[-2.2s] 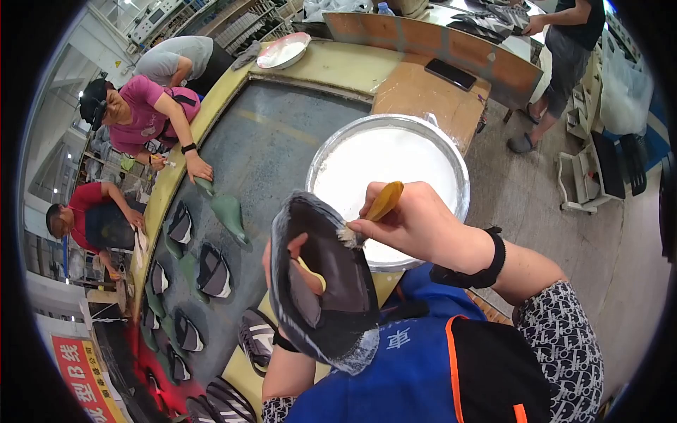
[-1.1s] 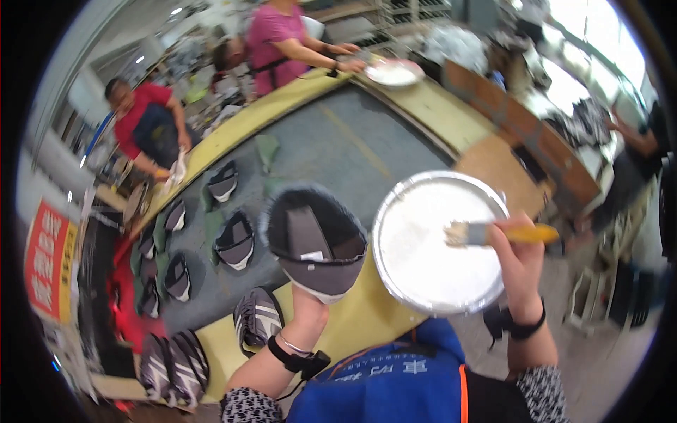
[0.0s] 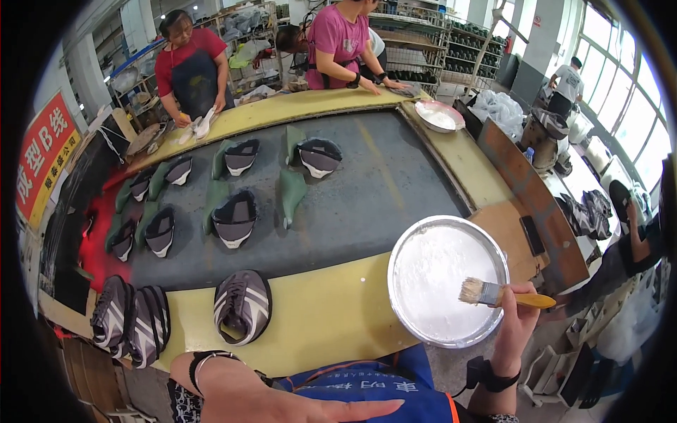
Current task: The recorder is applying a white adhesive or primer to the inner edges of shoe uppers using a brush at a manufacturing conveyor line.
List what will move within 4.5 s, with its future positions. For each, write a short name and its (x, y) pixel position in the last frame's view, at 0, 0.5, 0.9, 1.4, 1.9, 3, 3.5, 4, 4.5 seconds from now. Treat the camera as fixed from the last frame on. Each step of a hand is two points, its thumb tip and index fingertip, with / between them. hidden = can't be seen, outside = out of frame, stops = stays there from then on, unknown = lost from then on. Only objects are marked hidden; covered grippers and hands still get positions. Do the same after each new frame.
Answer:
yellow-handled glue brush: (506, 296) (508, 289) (488, 295) (484, 295) (477, 297) (464, 288) (449, 291) (461, 310) (468, 299)
gray and black shoe upper: (242, 306) (246, 305) (255, 294) (373, 318) (383, 304) (388, 263) (359, 278) (340, 279) (333, 261)
left hand: outside (237, 334)/(230, 288) (244, 287)/(246, 266) (356, 313)/(371, 310) (374, 308)/(380, 293) (390, 285)/(388, 292) (376, 263)/(380, 260) (373, 250)/(375, 231) (378, 262)/(379, 254)
right hand: (506, 292)/(509, 291) (514, 282)/(512, 282) (479, 297)/(484, 293) (474, 297)/(479, 294) (470, 299)/(475, 298) (454, 287)/(464, 290) (438, 294)/(451, 297) (448, 310)/(453, 315) (454, 298)/(461, 299)

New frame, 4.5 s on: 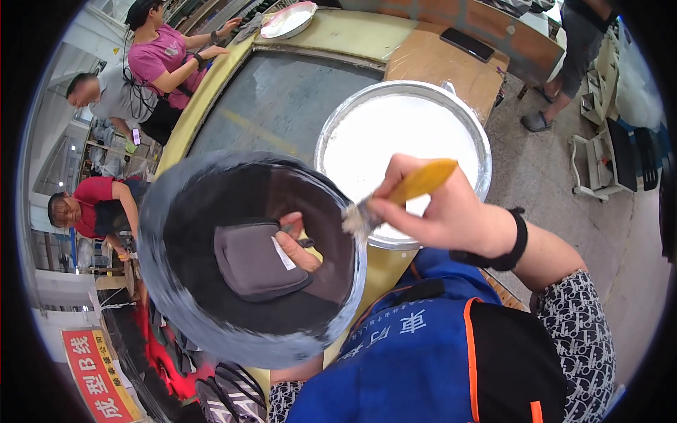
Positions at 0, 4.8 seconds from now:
left hand: (279, 229)/(286, 212) (169, 270)/(162, 250)

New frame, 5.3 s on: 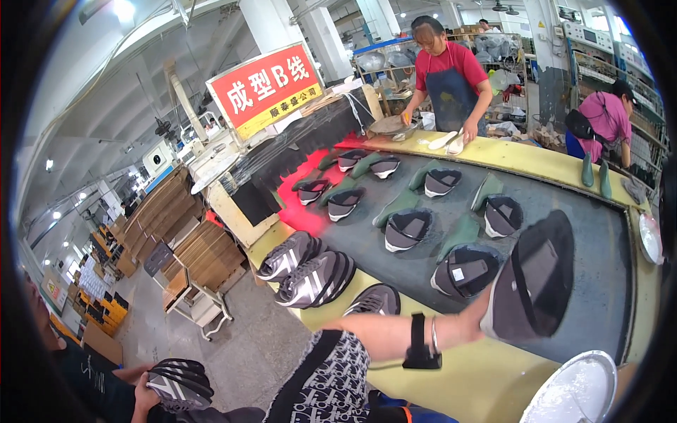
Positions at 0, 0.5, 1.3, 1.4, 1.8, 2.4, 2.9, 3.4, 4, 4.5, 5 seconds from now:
gray and black shoe upper: (531, 278) (499, 353) outside outside (544, 411) (567, 406) (583, 376) (536, 403) (581, 386) (521, 295) (573, 224)
gray and black shoe upper: (373, 302) (373, 302) (373, 302) (373, 302) (373, 302) (373, 302) (373, 302) (373, 302) (373, 302) (373, 302) (386, 324)
left hand: (513, 291)/(528, 280) (466, 357)/(476, 357) outside (539, 416)/(542, 421) (526, 388)/(539, 382) (533, 411)/(532, 412) (561, 381)/(559, 385) (574, 360)/(588, 340) (577, 353)/(600, 329) (511, 308)/(512, 296) (549, 232)/(552, 241)

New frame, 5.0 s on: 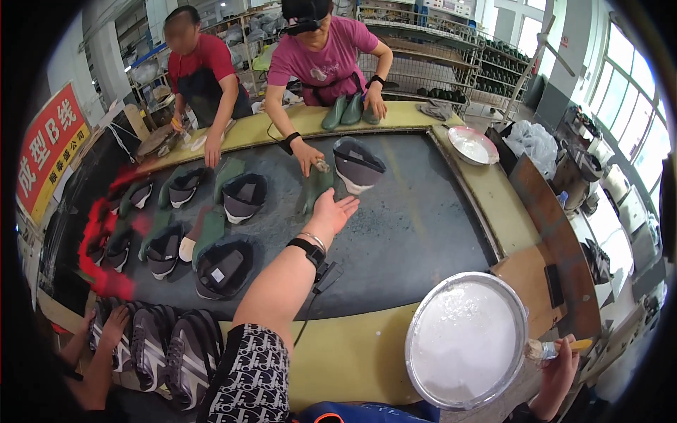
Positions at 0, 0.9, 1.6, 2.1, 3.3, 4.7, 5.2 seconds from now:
yellow-handled glue brush: (557, 348) (531, 359) (516, 371) (518, 365) (496, 367) (544, 346) (563, 356)
gray and black shoe upper: (265, 404) (269, 395) (458, 394) (444, 384) (422, 353) (360, 253) (288, 248)
left hand: (333, 188)/(343, 193) (247, 385)/(258, 357) (400, 381)/(408, 392) (391, 374)/(405, 358) (411, 341)/(416, 331) (350, 282)/(350, 268) (266, 273)/(270, 273)
right hand: (568, 341)/(568, 337) (542, 355)/(535, 352) (506, 373)/(513, 369) (509, 364)/(515, 364) (482, 372)/(497, 369) (551, 338)/(546, 339) (575, 351)/(571, 346)

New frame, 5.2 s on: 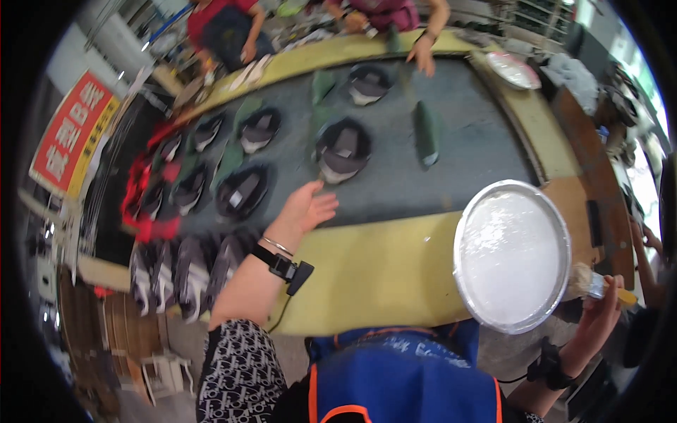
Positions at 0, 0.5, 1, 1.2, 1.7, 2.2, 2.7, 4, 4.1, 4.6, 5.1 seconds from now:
yellow-handled glue brush: (603, 288) (590, 267) (573, 283) (560, 282) (557, 283) (558, 294) (557, 281) (547, 260) (542, 263) (559, 272) (595, 248)
gray and black shoe upper: (233, 264) (241, 275) (226, 242) (307, 224) (466, 281) (463, 276) (465, 271) (415, 252) (405, 246) (470, 252) (451, 157)
left hand: (316, 182)/(319, 185) (228, 314)/(228, 270) (205, 277)/(203, 246) (298, 266)/(305, 246) (456, 279)/(458, 293) (455, 279)/(468, 265) (452, 280)/(455, 250) (448, 210)/(459, 212) (453, 209)/(455, 194) (487, 205)/(489, 182) (441, 189)/(441, 189)
right hand: (614, 284)/(610, 279) (602, 268)/(598, 257) (576, 275)/(574, 279) (555, 281)/(557, 277) (550, 284)/(554, 281) (551, 292)/(554, 293) (550, 274)/(551, 282) (534, 262)/(548, 264) (531, 265)/(542, 270) (552, 267)/(547, 281) (587, 243)/(589, 241)

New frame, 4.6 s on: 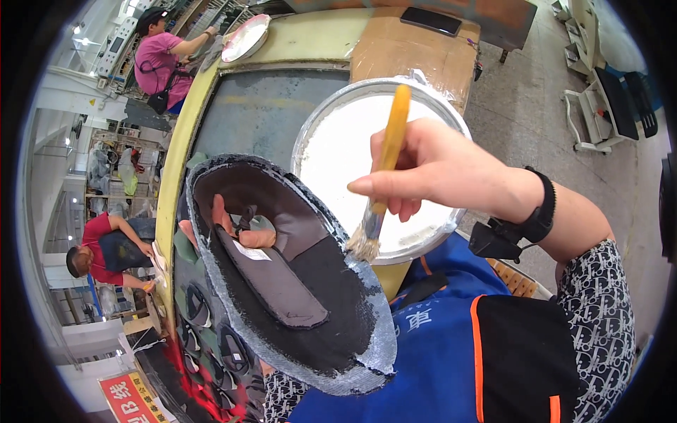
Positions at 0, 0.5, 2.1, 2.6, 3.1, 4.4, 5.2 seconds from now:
yellow-handled glue brush: (383, 174) (382, 93) hidden (433, 120) (417, 190) (394, 223) (377, 222)
gray and black shoe upper: (291, 273) (224, 217) (199, 177) stops
gray and black shoe upper: hidden hidden (263, 374) (276, 283) (376, 258) (310, 229) (310, 311)
left hand: (258, 232)/(244, 211) (258, 234)/(262, 228) (267, 385)/(247, 381) (281, 318)/(285, 294) (351, 276)/(369, 281) (328, 262)/(332, 252) (278, 255)/(265, 232)
right hand: (357, 193)/(385, 197) (362, 111)/(367, 99) unknown

